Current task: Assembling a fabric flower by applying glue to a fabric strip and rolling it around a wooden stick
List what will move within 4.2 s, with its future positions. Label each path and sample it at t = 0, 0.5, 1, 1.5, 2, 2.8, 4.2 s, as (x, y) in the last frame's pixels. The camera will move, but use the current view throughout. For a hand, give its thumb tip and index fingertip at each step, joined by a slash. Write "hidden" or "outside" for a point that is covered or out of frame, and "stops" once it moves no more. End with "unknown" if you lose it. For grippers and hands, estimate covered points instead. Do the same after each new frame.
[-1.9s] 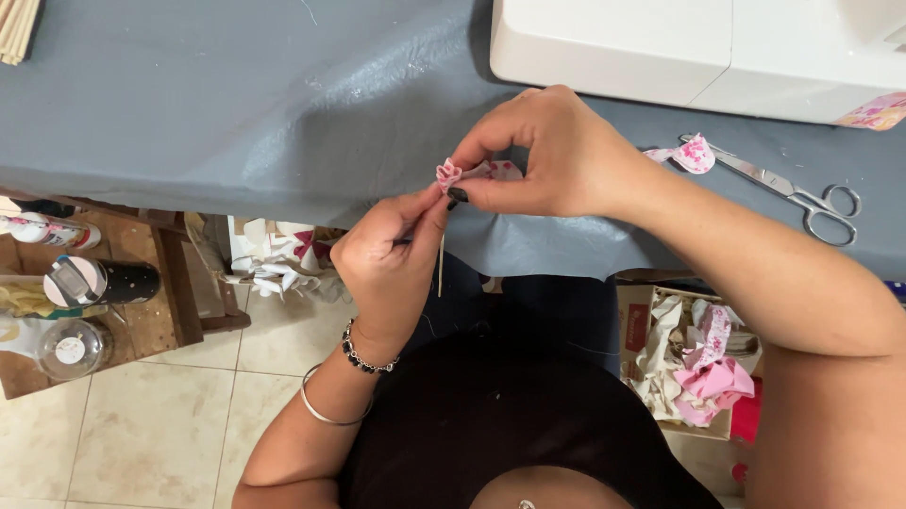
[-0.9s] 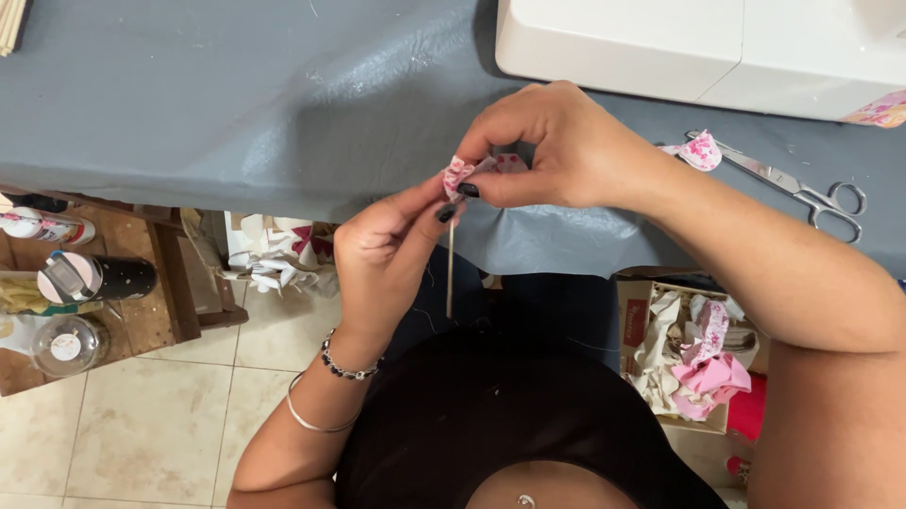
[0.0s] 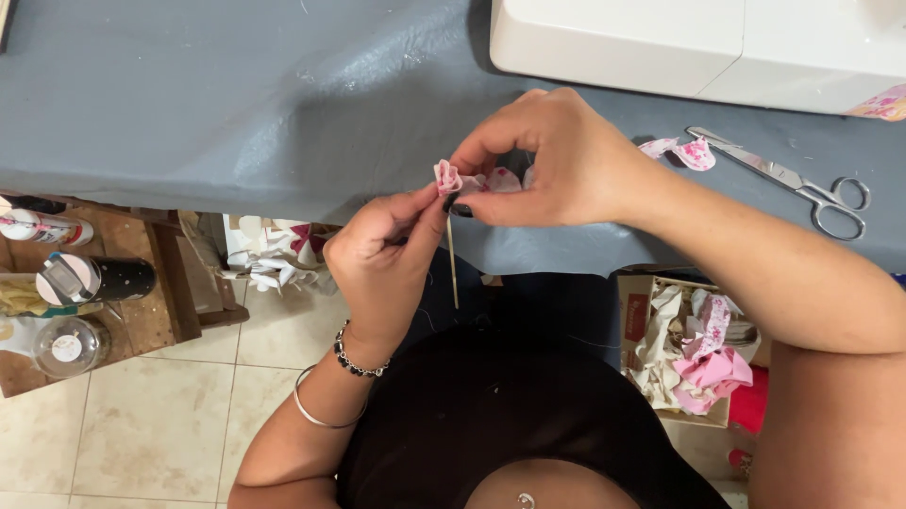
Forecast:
thin wooden stick: (452, 256) (456, 262) (455, 264) (451, 254) (450, 251) (436, 258) (436, 272)
left hand: (442, 198)/(435, 188) (451, 204)/(415, 206) (448, 202)/(441, 186) (438, 208)/(436, 193) (442, 208)/(434, 195) (448, 213)/(435, 192) (443, 215)/(436, 204)
right hand: (463, 203)/(458, 188) (458, 185)/(463, 190) (459, 187)/(444, 175) (468, 185)/(463, 184) (469, 188)/(453, 192) (469, 197)/(458, 195) (474, 191)/(467, 194)

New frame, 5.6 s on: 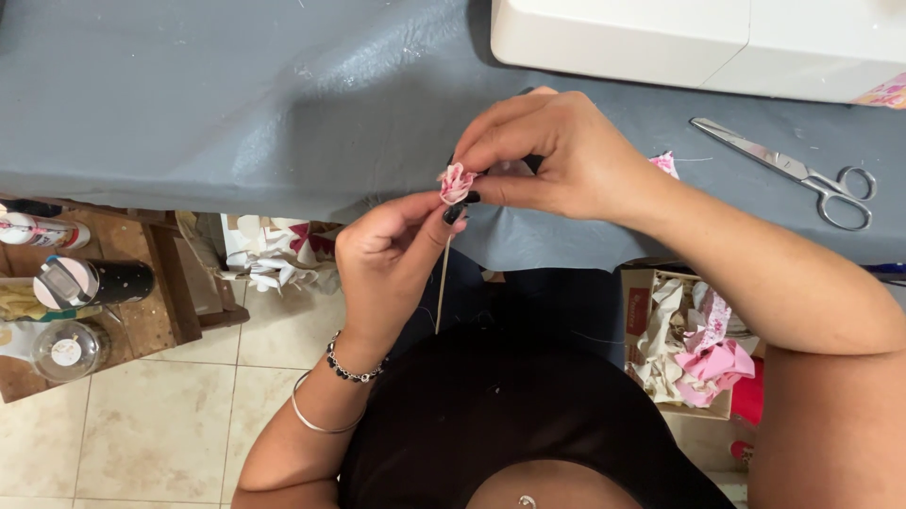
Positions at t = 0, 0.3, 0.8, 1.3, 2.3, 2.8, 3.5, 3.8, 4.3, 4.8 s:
pink floral fabric strip rolled into a flower: (454, 182) (446, 179) (452, 184) (453, 189) (449, 190) (443, 199) (449, 187) stops
thin wooden stick: (444, 274) (442, 265) hidden hidden (437, 268) (435, 259) (438, 259) stops
right hand: (461, 190)/(452, 185) (478, 174)/(457, 167) (477, 185)/(466, 189) (459, 200)/(457, 196) (483, 199)/(446, 173) (482, 206)/(487, 201) (472, 188)/(464, 193) (466, 187)/(453, 186) (458, 203)/(451, 197) (465, 203)/(450, 197)

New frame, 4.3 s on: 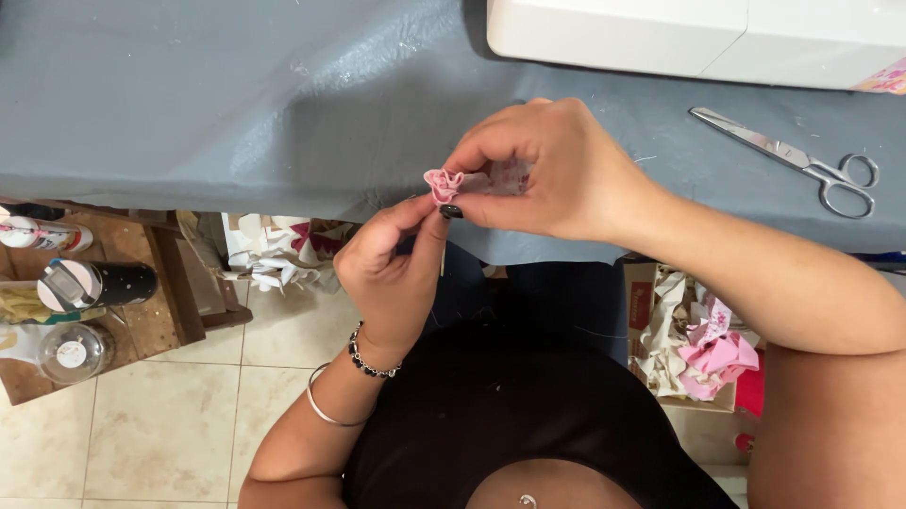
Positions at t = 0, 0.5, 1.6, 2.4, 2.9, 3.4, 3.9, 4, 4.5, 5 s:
pink floral fabric strip rolled into a flower: (444, 185) (447, 188) (429, 183) (436, 195) (444, 182) (444, 184) (426, 191) (415, 183) (413, 188) (437, 203)
thin wooden stick: (443, 257) (442, 252) (428, 264) (435, 252) (440, 244) (433, 258) (428, 256) (424, 258) (413, 268) hidden
left hand: (440, 211)/(432, 198) (441, 215)/(431, 181) (418, 209)/(415, 194) (430, 207)/(427, 202) (434, 210)/(429, 184) (437, 208)/(437, 187) (420, 209)/(427, 190) (413, 208)/(421, 189) (409, 214)/(404, 201) (429, 217)/(421, 210)
right hand: (455, 198)/(447, 192) (461, 198)/(446, 192) (460, 186)/(462, 191) (456, 200)/(449, 200) (461, 189)/(454, 188) (453, 191)/(448, 185) (486, 158)/(450, 149) (478, 198)/(446, 158) (466, 201)/(455, 189) (455, 212)/(453, 196)

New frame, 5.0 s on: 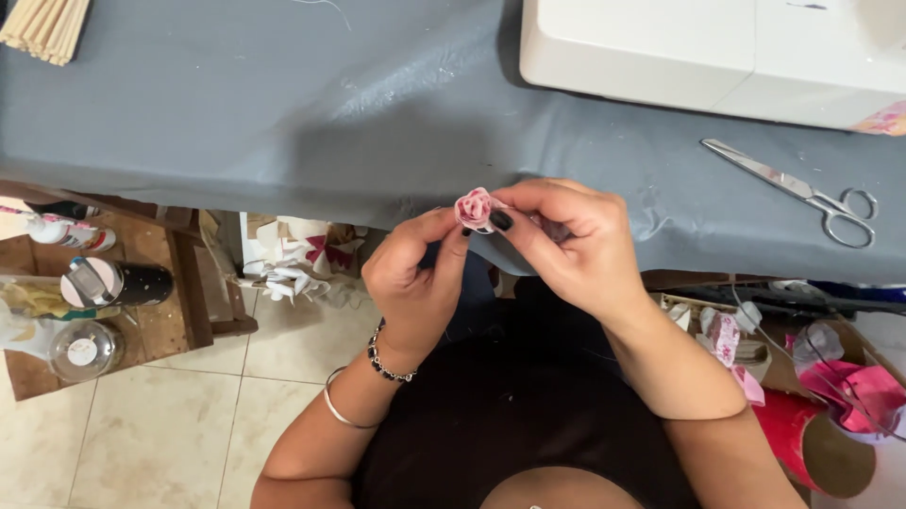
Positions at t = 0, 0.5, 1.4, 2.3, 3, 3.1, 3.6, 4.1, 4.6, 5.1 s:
pink floral fabric strip rolled into a flower: (476, 209) (492, 221) (489, 210) (492, 215) (490, 210) (487, 205) (469, 210) (476, 229) (486, 227) (475, 214)
left hand: (466, 222)/(460, 215) (475, 234)/(473, 234) (473, 228)/(468, 210) (475, 236)/(473, 228) (478, 235)/(473, 215) (474, 233)/(470, 213) (461, 227)/(454, 215) (475, 235)/(471, 238) (482, 243)/(475, 223) (469, 235)/(463, 220)
right hand: (493, 218)/(492, 202) (484, 236)/(495, 211) (498, 239)/(500, 208) (484, 231)/(504, 214) (500, 226)/(500, 211) (504, 231)/(504, 205) (493, 226)/(496, 211) (482, 243)/(490, 219) (494, 241)/(496, 221) (507, 228)/(512, 214)

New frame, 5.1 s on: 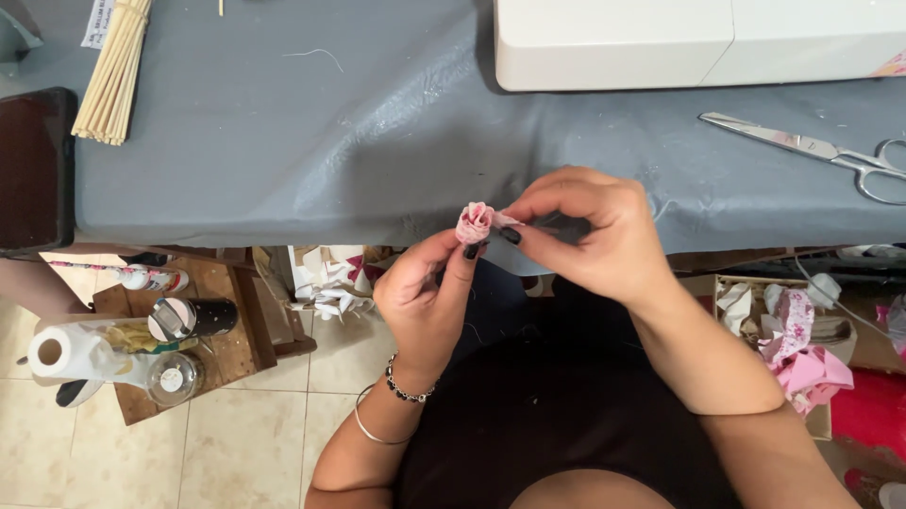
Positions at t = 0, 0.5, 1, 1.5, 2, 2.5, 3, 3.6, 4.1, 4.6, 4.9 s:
pink floral fabric strip rolled into a flower: (476, 222) (485, 221) (498, 232) (500, 233) (486, 220) (477, 225) (478, 227) (508, 225) (509, 235) (502, 238) (479, 224)
left hand: (474, 242)/(466, 229) (477, 237)/(471, 233) (485, 244)/(475, 230) (487, 253)/(480, 236) (480, 237)/(478, 222) (466, 237)/(455, 224) (468, 238)/(457, 230) (487, 245)/(483, 238) (492, 250)/(486, 232) (491, 255)/(481, 238) (478, 239)/(470, 221)
right hand: (506, 232)/(509, 217) (491, 244)/(501, 223) (500, 244)/(508, 231) (504, 240)/(514, 232) (522, 249)/(516, 207) (511, 223)/(510, 216) (488, 252)/(488, 210) (496, 243)/(495, 200) (516, 245)/(523, 195) (517, 257)/(531, 197) (521, 243)/(522, 196)

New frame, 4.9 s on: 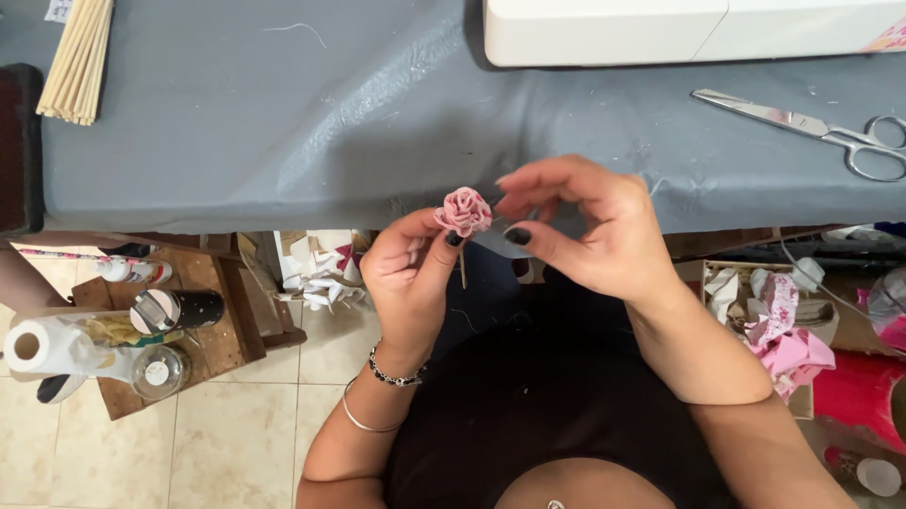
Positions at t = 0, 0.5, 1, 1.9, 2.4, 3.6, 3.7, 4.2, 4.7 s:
pink floral fabric strip rolled into a flower: (463, 212) (469, 224) (480, 226) (478, 243) (481, 239) (491, 244) (482, 252) (488, 269) (506, 288)
thin wooden stick: (462, 263) hidden hidden hidden (493, 280) hidden hidden hidden hidden
left hand: (462, 228)/(454, 210) (467, 237)/(451, 224) (472, 242)/(458, 229) (479, 257)/(472, 242) (478, 255)/(481, 243) (474, 259)/(478, 242) (472, 262)/(477, 250) (469, 273)/(478, 267) (484, 288)/(500, 280)
right hand: (506, 232)/(506, 183) (489, 233)/(490, 220) (486, 237)/(495, 225) (495, 253)/(496, 241) (489, 257)/(492, 251) (503, 220)/(490, 210) (490, 239)/(480, 233) (501, 227)/(489, 233) (508, 269)/(505, 263)

